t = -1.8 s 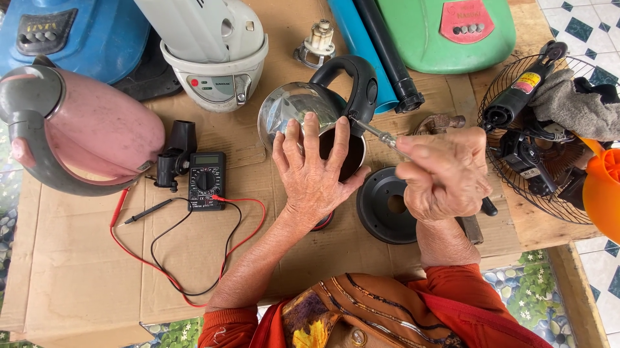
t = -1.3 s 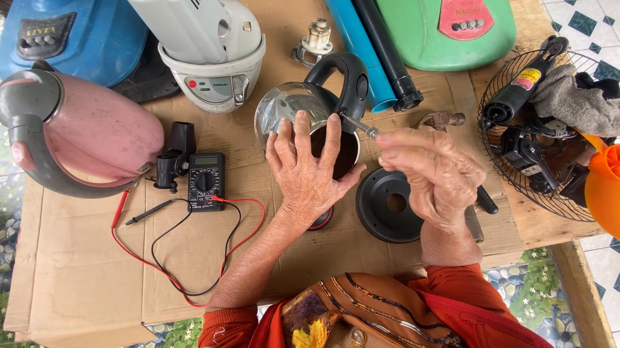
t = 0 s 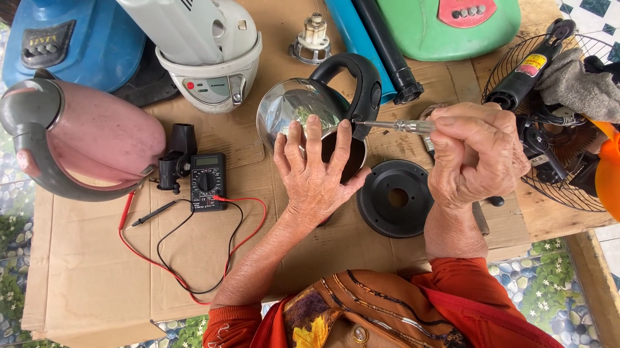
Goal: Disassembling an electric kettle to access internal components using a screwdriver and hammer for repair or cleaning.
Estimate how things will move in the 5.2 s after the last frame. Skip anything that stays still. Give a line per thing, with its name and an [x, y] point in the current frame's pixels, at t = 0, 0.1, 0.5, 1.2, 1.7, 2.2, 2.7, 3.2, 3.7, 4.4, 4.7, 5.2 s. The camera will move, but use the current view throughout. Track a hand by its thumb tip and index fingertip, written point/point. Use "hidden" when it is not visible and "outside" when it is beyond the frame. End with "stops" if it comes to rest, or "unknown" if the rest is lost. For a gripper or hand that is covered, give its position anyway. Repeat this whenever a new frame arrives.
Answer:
clear-handled tester screwdriver: [407, 126] [407, 125] [400, 130] [386, 141] [389, 141] [383, 150] [368, 144] [379, 148] [379, 152] [411, 145] [401, 141] [396, 135]
right hand: [431, 119]/[446, 122] [430, 117]/[443, 120] [410, 136]/[416, 132] [386, 176]/[385, 145] [393, 169]/[400, 147] [379, 172]/[398, 152] [371, 180]/[358, 164] [358, 173]/[368, 161] [373, 173]/[381, 156] [419, 162]/[426, 162] [403, 150]/[418, 146] [396, 144]/[414, 137]

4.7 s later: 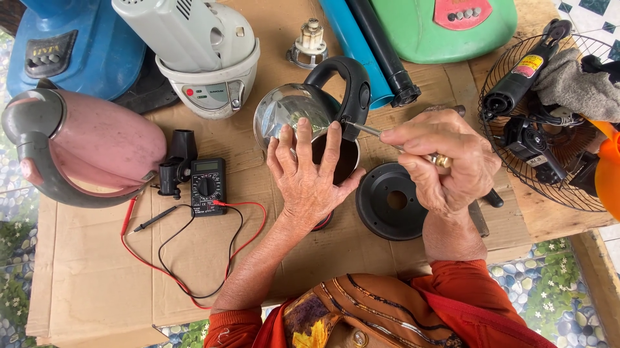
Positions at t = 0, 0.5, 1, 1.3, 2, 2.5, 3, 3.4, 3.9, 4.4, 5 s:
clear-handled tester screwdriver: [395, 141] [391, 136] [380, 137] [379, 141] [376, 137] [379, 139] [369, 137] [354, 146] [373, 150] [369, 135] [372, 106]
left hand: [367, 164]/[336, 124] [367, 165]/[337, 124] [366, 164]/[336, 121] [367, 164]/[338, 122] [363, 160]/[327, 122] [365, 159]/[336, 121] [359, 155]/[329, 119] [359, 160]/[329, 114] [362, 157]/[347, 122] [357, 154]/[326, 112] [361, 157]/[334, 118]
right hand: [397, 150]/[413, 146] [391, 144]/[409, 137] [378, 147]/[386, 147] [375, 143]/[388, 144] [372, 143]/[384, 143] [369, 152]/[380, 136] [372, 161]/[367, 141] [345, 185]/[343, 161] [354, 163]/[371, 149] [372, 155]/[380, 137] [390, 123]/[392, 109]

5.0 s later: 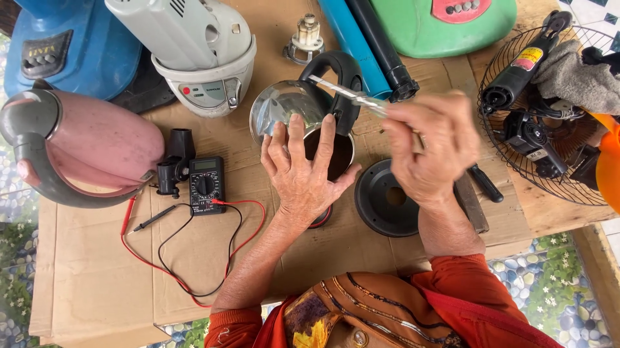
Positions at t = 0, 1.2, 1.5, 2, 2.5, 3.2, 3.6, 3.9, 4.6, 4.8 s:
clear-handled tester screwdriver: [368, 102] [401, 131] [407, 130] [399, 123] [436, 114] [418, 119] [411, 114] [400, 112] [400, 116] [396, 117]
left hand: [360, 155]/[331, 116] [354, 157]/[324, 120] [354, 158]/[325, 119] [351, 157]/[320, 116] stops
right hand: [386, 120]/[389, 106] [411, 138]/[429, 131] [411, 137]/[430, 131] [400, 132]/[411, 130] [446, 115]/[473, 93] [425, 121]/[456, 98] [423, 110]/[451, 93] [413, 109]/[435, 91] [408, 112]/[429, 96] [397, 116]/[425, 99]

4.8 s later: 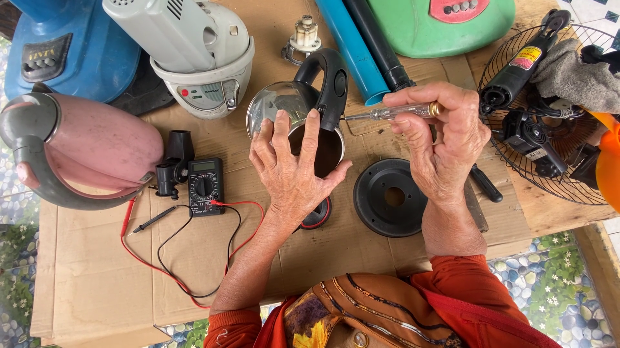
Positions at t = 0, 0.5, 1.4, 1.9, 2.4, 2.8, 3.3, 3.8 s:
clear-handled tester screwdriver: [391, 113] [395, 116] [394, 123] [390, 125] [391, 127] [392, 124] [387, 119] [405, 127]
right hand: [393, 112]/[420, 95] [394, 112]/[424, 101] [381, 132]/[418, 111] [375, 130]/[411, 109] [374, 134]/[412, 114] [374, 132]/[412, 112] [373, 125]/[406, 108] [406, 118]/[424, 99]

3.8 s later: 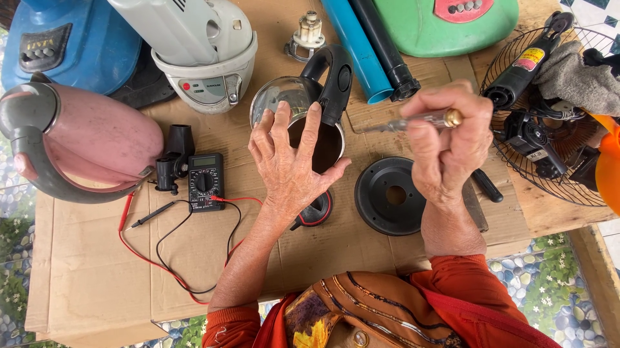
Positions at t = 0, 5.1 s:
right hand: [412, 114]/[430, 95] [608, 13]/[606, 52]

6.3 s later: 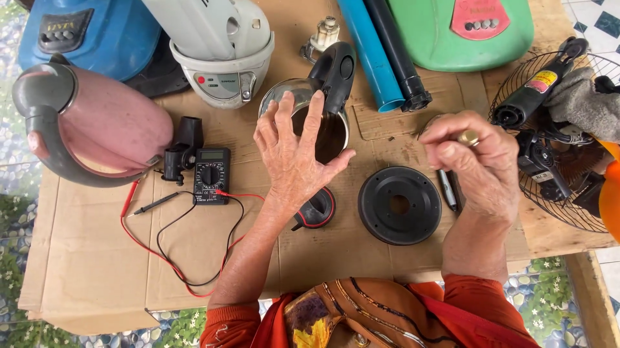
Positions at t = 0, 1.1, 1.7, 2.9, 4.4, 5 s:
stainless steel kettle with black handle: [308, 108] [314, 109] [315, 106] [316, 114] [323, 114] [323, 113]
clear-handled tester screwdriver: [450, 138] [474, 132] [514, 153] [448, 147] [452, 149] [465, 147]
left hand: [353, 148]/[322, 97] [356, 149]/[326, 98] [347, 135]/[318, 70] [355, 159]/[333, 102] [354, 166]/[343, 106] [356, 164]/[343, 103]
right hand: [439, 149]/[432, 137] [447, 126]/[454, 105] [522, 142]/[501, 108] [435, 151]/[425, 138] [435, 156]/[431, 138] [453, 154]/[451, 135]

